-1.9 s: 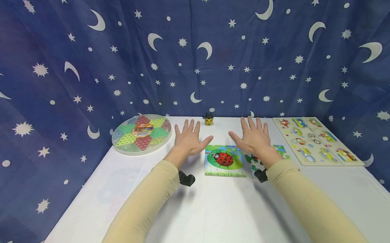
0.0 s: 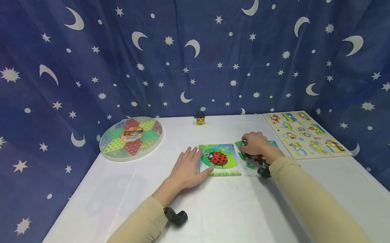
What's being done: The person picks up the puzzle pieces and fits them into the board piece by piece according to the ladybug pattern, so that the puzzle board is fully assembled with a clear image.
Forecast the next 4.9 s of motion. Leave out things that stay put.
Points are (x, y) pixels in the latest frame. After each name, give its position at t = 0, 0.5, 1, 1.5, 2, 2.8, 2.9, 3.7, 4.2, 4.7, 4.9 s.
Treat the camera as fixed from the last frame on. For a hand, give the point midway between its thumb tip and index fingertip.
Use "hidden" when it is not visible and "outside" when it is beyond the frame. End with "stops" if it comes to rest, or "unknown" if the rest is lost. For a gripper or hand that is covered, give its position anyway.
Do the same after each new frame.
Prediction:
green top-left corner puzzle piece: (239, 144) (240, 145) (238, 143) (235, 140) (221, 144) (211, 149) (210, 149) (204, 149) stops
left hand: (206, 158) (203, 166) (202, 167) unknown
right hand: (240, 144) (240, 145) (239, 144) (236, 140) (222, 144) (214, 147) (213, 148) (208, 149) (208, 149) (217, 143) (223, 142)

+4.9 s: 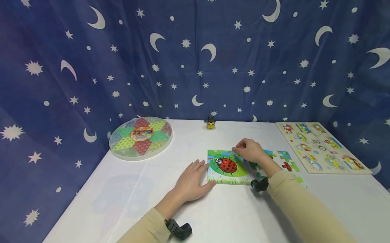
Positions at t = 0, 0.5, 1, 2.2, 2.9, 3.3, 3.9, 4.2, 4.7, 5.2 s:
blue and red top-edge puzzle piece: (268, 153) (268, 153) (268, 153) (265, 153) (264, 153) (264, 151) (255, 151) (250, 152) (246, 152) (238, 154)
right hand: (234, 149) (247, 150) (259, 147) (267, 156) (268, 155) (266, 153) (255, 152) (249, 152) (247, 152) (238, 153)

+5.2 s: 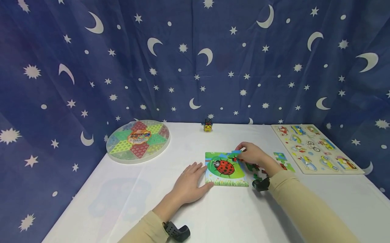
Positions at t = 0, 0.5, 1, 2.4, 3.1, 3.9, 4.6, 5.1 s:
blue and red top-edge puzzle piece: (235, 155) (230, 157) (226, 157) (221, 156) stops
right hand: (235, 154) (231, 156) (228, 157) (224, 159) (225, 157) (232, 156) (241, 155) (245, 156)

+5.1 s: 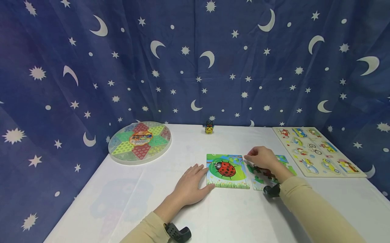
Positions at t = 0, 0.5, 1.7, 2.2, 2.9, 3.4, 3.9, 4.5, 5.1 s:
blue and green top-right corner puzzle piece: (282, 159) (282, 159) (282, 159) (282, 159) (278, 158) (275, 155) (272, 153) (265, 155) (261, 155)
right hand: (246, 158) (251, 158) (268, 153) (278, 155) (281, 160) (278, 159) (272, 155) (266, 156) (260, 156)

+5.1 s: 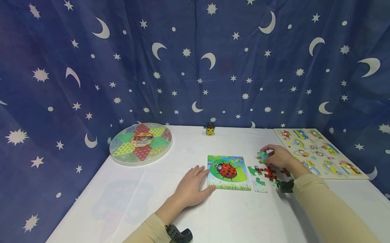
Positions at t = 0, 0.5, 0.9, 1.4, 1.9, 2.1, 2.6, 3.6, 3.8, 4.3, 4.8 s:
blue and green top-right corner puzzle piece: (263, 156) (260, 156) (258, 156) (253, 155) (248, 157) (248, 157) (245, 159) (239, 161) (237, 161) stops
right hand: (262, 157) (259, 156) (257, 155) (252, 156) (248, 158) (247, 158) (244, 159) (239, 161) (238, 161) (235, 162) (235, 164)

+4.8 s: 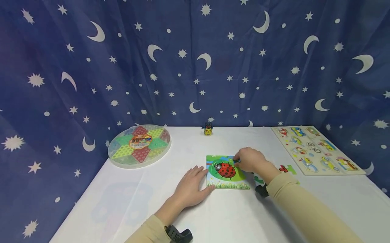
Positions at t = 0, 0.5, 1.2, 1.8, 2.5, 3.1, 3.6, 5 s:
right hand: (233, 164) (240, 156) (253, 159) (257, 164) (254, 169) (255, 169) (255, 169) (249, 165)

